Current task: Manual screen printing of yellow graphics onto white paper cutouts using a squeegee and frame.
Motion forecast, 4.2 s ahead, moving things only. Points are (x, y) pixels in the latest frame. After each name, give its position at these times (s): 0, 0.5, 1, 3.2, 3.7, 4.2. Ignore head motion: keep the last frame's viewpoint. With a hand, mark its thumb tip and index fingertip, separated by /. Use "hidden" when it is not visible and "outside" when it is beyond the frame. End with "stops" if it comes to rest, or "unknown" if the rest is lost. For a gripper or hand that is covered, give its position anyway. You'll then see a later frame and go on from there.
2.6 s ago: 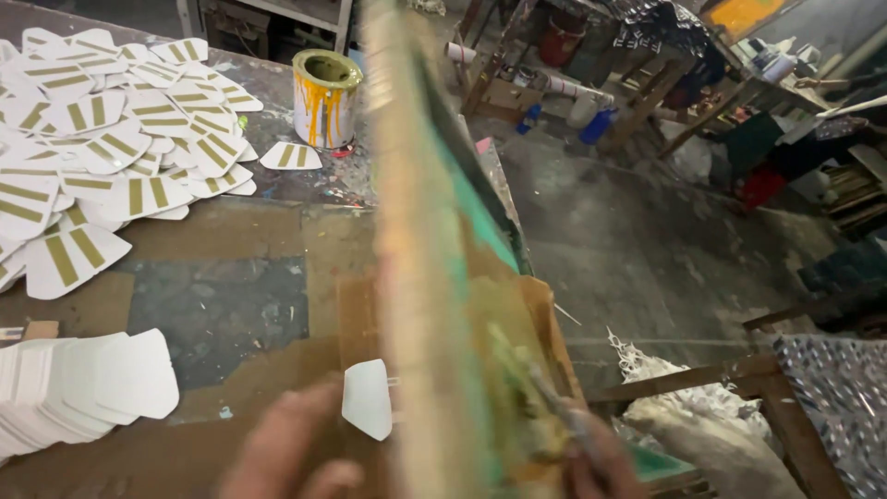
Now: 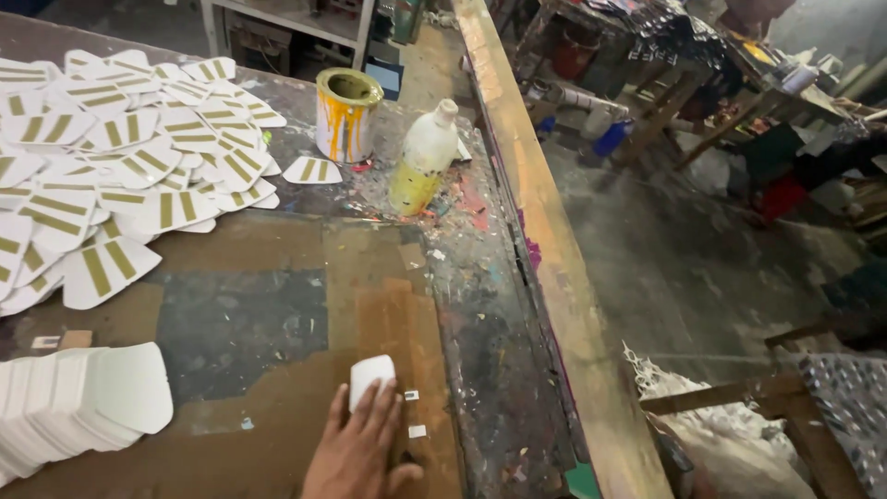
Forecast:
wooden printing frame with green mesh: hidden (433, 309) (393, 369) hidden hidden hidden
small squeegee: hidden (534, 420) (388, 436) hidden hidden hidden
white paper cutout: (134, 387) (134, 387) (134, 387) (171, 383) (374, 398) (396, 412)
left hand: (422, 469)/(394, 397) (297, 477)/(301, 383) (227, 455)/(181, 420) (274, 447)/(215, 406) (425, 475)/(399, 402) (392, 482)/(382, 413)

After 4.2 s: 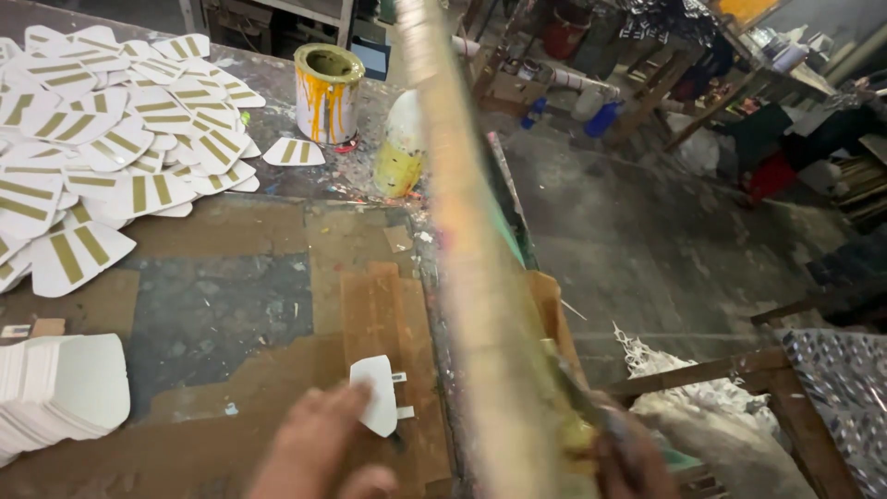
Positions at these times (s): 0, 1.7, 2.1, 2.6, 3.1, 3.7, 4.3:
wooden printing frame with green mesh: hidden hidden hidden hidden (418, 309) (387, 355) (372, 358)
small squeegee: hidden hidden hidden hidden (520, 392) (386, 360) (502, 417)
white paper cutout: (91, 381) (91, 381) (88, 376) (308, 375) hidden hidden hidden
left hand: (368, 463)/(359, 395) (387, 364)/(384, 347) (184, 399)/(114, 370) (348, 430)/(324, 385) (214, 436)/(217, 379) (180, 421)/(200, 387) (170, 438)/(186, 399)

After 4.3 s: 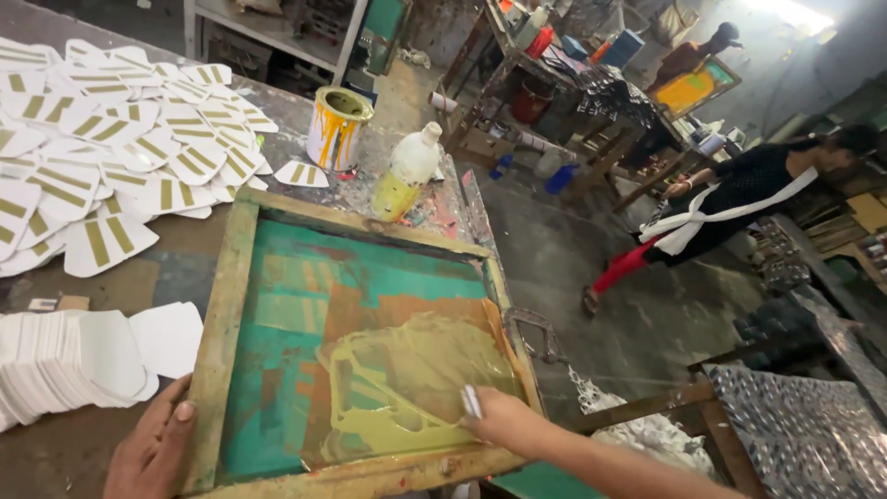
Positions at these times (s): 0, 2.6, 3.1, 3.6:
white paper cutout: hidden (326, 393) (367, 380) hidden
left hand: (183, 406)/(192, 377) (332, 444)/(331, 404) (409, 458)/(393, 399) (219, 406)/(239, 346)

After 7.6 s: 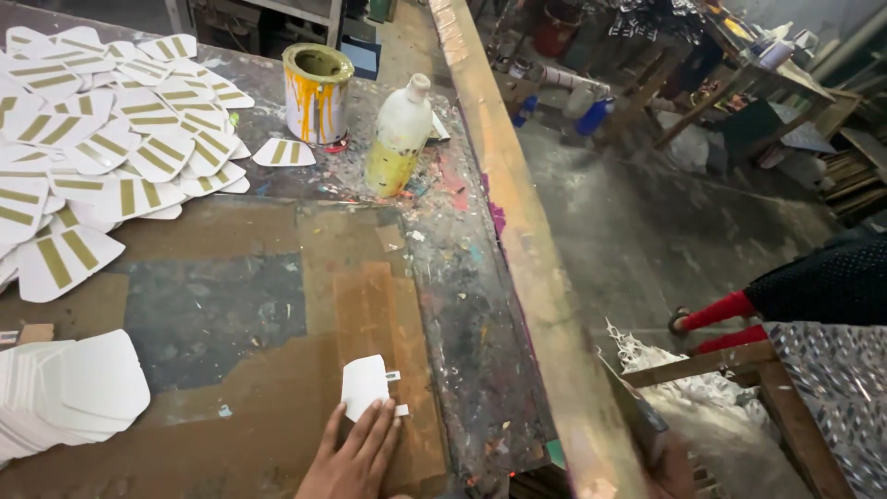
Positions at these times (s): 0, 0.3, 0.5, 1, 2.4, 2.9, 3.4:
wooden printing frame with green mesh: hidden hidden (366, 338) (366, 347) hidden hidden (469, 277)
small squeegee: hidden hidden (473, 415) (357, 378) hidden hidden (563, 398)
white paper cutout: (107, 377) (107, 377) (107, 377) (107, 377) (91, 379) (345, 384) (367, 401)
left hand: (407, 485)/(393, 418) (264, 450)/(288, 379) (149, 420)/(157, 398) (206, 442)/(154, 411) (201, 411)/(134, 378) (397, 453)/(370, 387) (353, 469)/(341, 405)

